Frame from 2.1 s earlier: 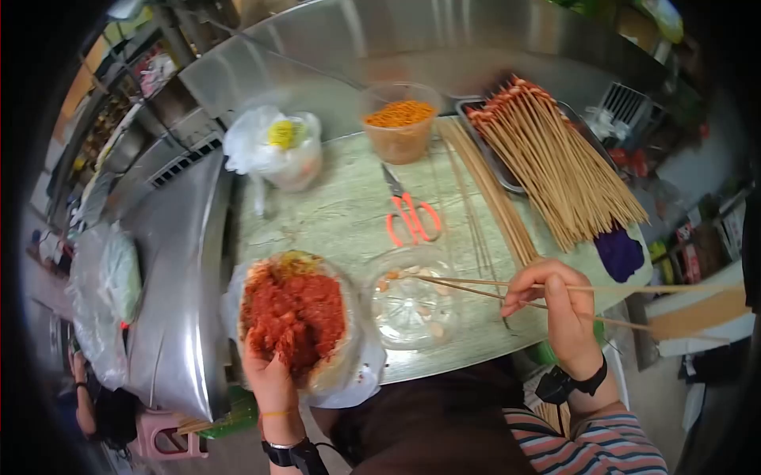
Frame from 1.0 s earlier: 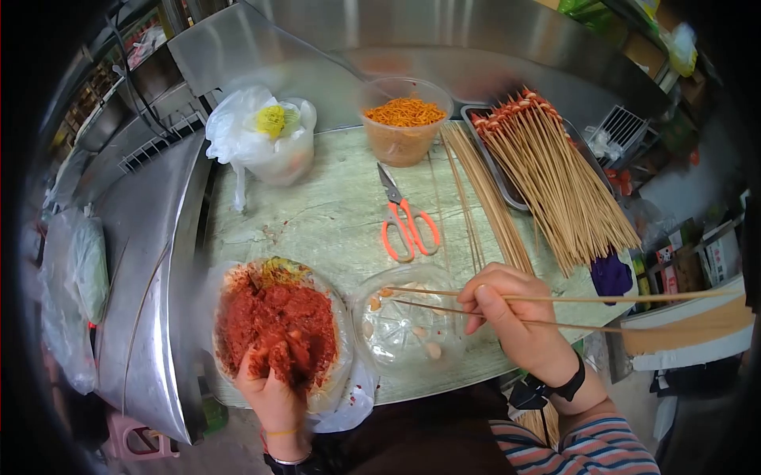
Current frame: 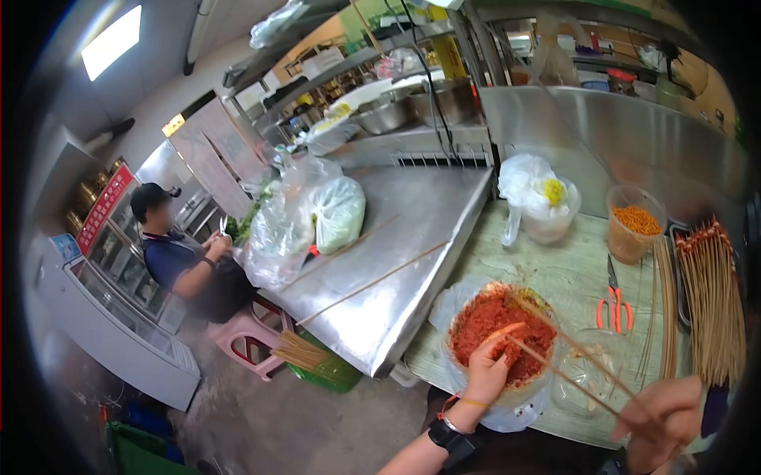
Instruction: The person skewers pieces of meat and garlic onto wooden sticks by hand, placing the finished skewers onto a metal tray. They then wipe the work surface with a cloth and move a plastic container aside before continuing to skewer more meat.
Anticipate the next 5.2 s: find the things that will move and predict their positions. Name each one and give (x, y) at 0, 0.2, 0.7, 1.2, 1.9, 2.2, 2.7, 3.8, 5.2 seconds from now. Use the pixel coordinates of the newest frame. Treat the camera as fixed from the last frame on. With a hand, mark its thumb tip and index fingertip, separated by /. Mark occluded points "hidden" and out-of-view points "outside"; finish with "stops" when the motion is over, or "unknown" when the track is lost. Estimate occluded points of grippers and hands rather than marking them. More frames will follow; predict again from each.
pair of wooden skewers: (609, 394) (588, 401) (670, 400) (670, 389) (652, 402) (654, 406) (636, 438) (598, 460) hidden
piece of red marinated meat: (507, 347) (508, 346) (509, 353) (512, 354) (518, 368) (513, 363) (507, 358) (507, 357) hidden
peeled garlic clove: hidden hidden hidden (591, 350) (543, 364) (522, 356) (513, 345) hidden hidden
left hand: (516, 346)/(520, 330) (514, 348)/(518, 331) (520, 347)/(523, 342) (522, 350)/(526, 347) (536, 374)/(533, 350) (528, 365)/(529, 347) (506, 349)/(513, 336) (509, 348)/(511, 338) (488, 330)/(494, 309)
right hand: (663, 436)/(646, 419) (619, 459)/(629, 421) (664, 375)/(646, 380) (645, 359)/(629, 369) (644, 383)/(618, 387) (644, 386)/(618, 393) (618, 419)/(605, 416) (560, 427)/(568, 418) (719, 282)/(714, 275)

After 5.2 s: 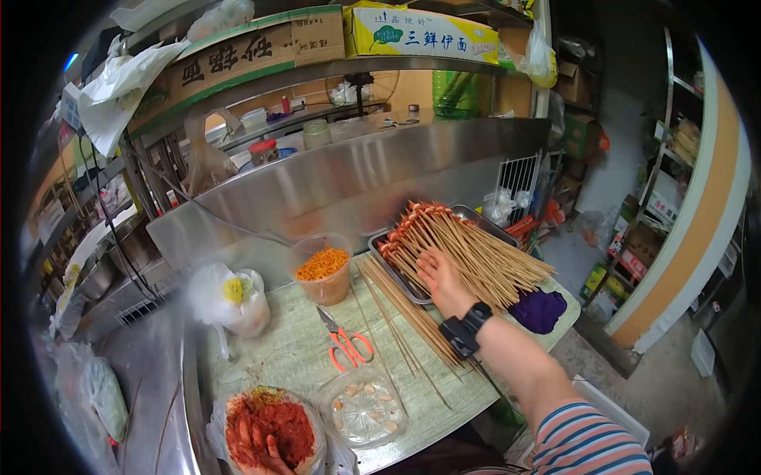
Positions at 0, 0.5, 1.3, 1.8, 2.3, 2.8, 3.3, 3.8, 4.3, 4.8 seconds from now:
pair of wooden skewers: hidden hidden (401, 307) (439, 286) (468, 346) (430, 384) (437, 382) (443, 381) (460, 379) (451, 348)
piece of red marinated meat: hidden hidden hidden hidden hidden hidden (274, 452) (270, 456) (251, 451) (272, 438)
left hand: (237, 445)/(232, 425) (241, 445)/(231, 428) (246, 444)/(234, 428) (247, 444)/(236, 429) (248, 444)/(237, 429) (243, 455)/(237, 447) (291, 463)/(285, 453) (274, 460)/(272, 451) (253, 442)/(253, 438) (272, 434)/(272, 423)
right hand: (436, 251)/(428, 249) (384, 308)/(385, 311) (399, 310)/(399, 312) (411, 323)/(412, 318) (432, 348)/(425, 352) (394, 401)/(391, 404) (405, 396)/(397, 397) (408, 394)/(401, 396) (412, 386)/(403, 392) (402, 369)/(406, 385)

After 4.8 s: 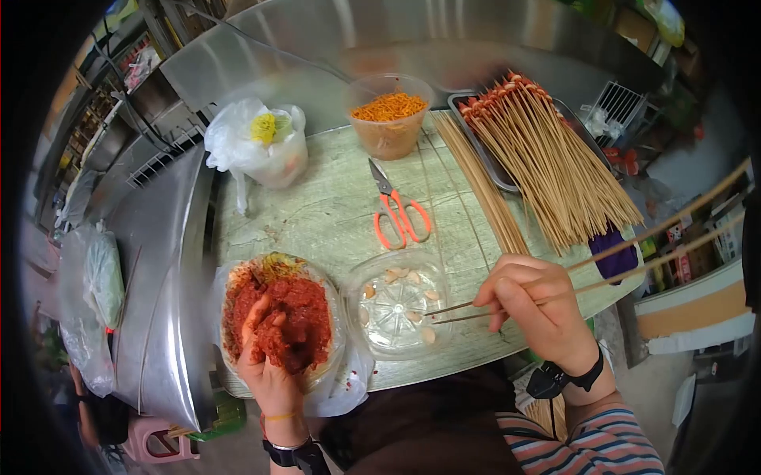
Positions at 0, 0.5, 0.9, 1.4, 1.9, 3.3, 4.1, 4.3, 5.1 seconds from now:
pair of wooden skewers: (575, 278) (544, 250) (555, 250) (522, 227) (490, 272) (431, 420) (416, 436) (416, 445) (413, 426)
piece of red marinated meat: (274, 337) (279, 337) (277, 337) (277, 338) (293, 353) (258, 340) (256, 338) stops
peeled garlic clove: (428, 335) (428, 335) (434, 331) (427, 331) (316, 332) (282, 304) (276, 305) stops
left hand: (274, 333)/(278, 314) (279, 331)/(281, 314) (280, 331)/(281, 314) (283, 332)/(283, 319) (296, 342)/(295, 318) (257, 332)/(253, 314) (249, 333)/(248, 317) stops
right hand: (497, 284)/(489, 308) (459, 292)/(470, 312) (453, 307)/(469, 325) (449, 290)/(460, 312) (386, 286)/(373, 317) (335, 399)/(334, 386) (323, 404)/(314, 396) (315, 411)/(309, 398) (316, 395)/(312, 388)

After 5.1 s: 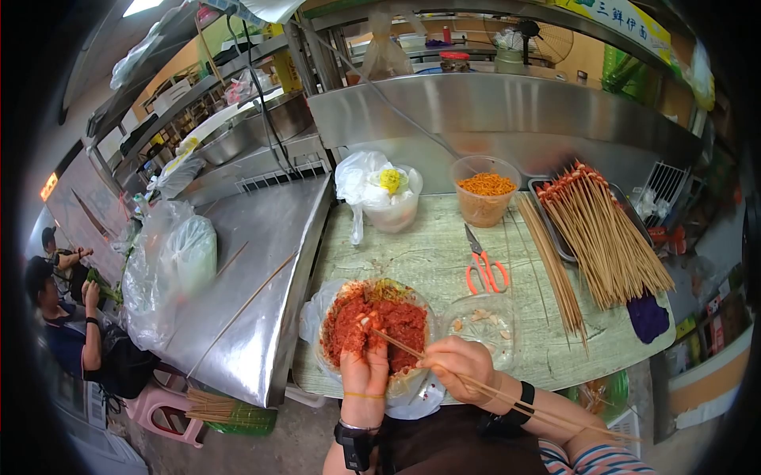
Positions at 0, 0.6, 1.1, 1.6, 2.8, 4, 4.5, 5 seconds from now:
pair of wooden skewers: (497, 397) (491, 411) (482, 409) (471, 413) (468, 410) (502, 353) hidden hidden
piece of red marinated meat: (361, 334) (362, 334) (360, 336) (367, 337) (371, 336) (405, 338) hidden hidden
peeled garlic clove: (365, 321) (367, 321) (366, 322) (380, 323) (382, 323) hidden hidden hidden
right hand: (431, 367)/(426, 363) (416, 368)/(413, 362) (414, 370)/(412, 345) (404, 360)/(394, 333) (416, 365)/(403, 340) (463, 347)/(453, 339) (611, 238)/(599, 228) (571, 228)/(560, 228)

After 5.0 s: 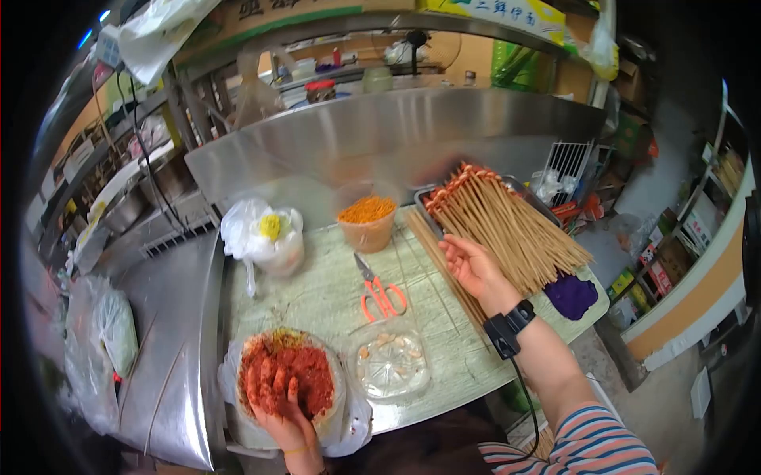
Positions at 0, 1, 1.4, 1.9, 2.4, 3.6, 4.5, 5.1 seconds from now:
pair of wooden skewers: hidden (448, 285) (495, 245) (429, 316) (472, 343) (483, 343) (493, 339) (494, 314)
piece of red marinated meat: hidden hidden hidden hidden (297, 406) (261, 393) (267, 394) (287, 393)
left hand: (259, 389)/(250, 367) (271, 389)/(256, 371) (272, 387)/(260, 370) (234, 399)/(223, 384) (307, 412)/(303, 402) (264, 390)/(267, 379) (272, 389)/(270, 377) (292, 384)/(292, 376)
right hand: (457, 237)/(447, 238) (435, 288)/(440, 291) (499, 228)/(484, 246) (400, 349)/(398, 355) (430, 343)/(428, 360) (439, 342)/(437, 358) (452, 328)/(440, 343) (430, 312)/(429, 325)

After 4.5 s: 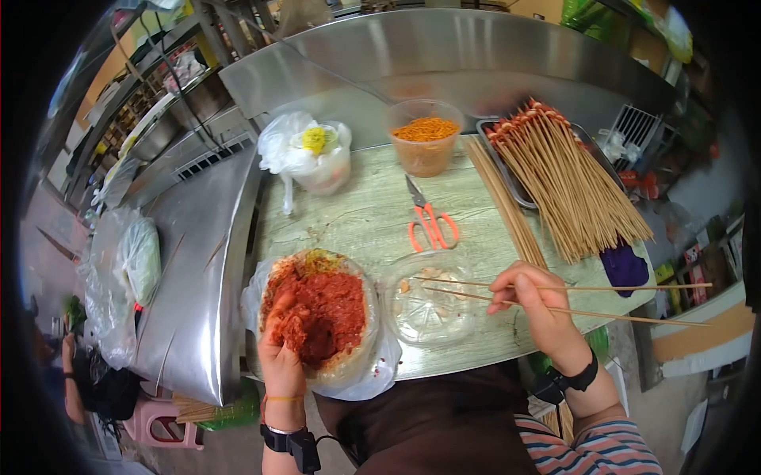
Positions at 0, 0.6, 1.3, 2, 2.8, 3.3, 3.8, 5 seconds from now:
pair of wooden skewers: (559, 299) (564, 269) (564, 252) (524, 279) (455, 351) (457, 344) stops
piece of red marinated meat: (289, 325) (311, 326) (315, 324) (314, 325) (316, 326) (308, 325) (316, 323) (309, 324)
peeled garlic clove: (428, 274) (428, 274) (427, 274) (389, 306) (323, 312) (327, 306) (333, 303) (325, 305)
left hand: (295, 321)/(295, 306) (319, 317)/(320, 307) (322, 316)/(323, 308) (320, 318)/(325, 308) (326, 316)/(327, 301) (308, 314)/(313, 298) (322, 315)/(324, 298) (310, 314)/(308, 301)
right hand: (516, 276)/(498, 291) (494, 252)/(488, 266) (521, 233)/(507, 260) (436, 284)/(439, 300) (429, 334)/(414, 336) (429, 326)/(412, 329) (416, 327)/(403, 329) (438, 321)/(418, 333)

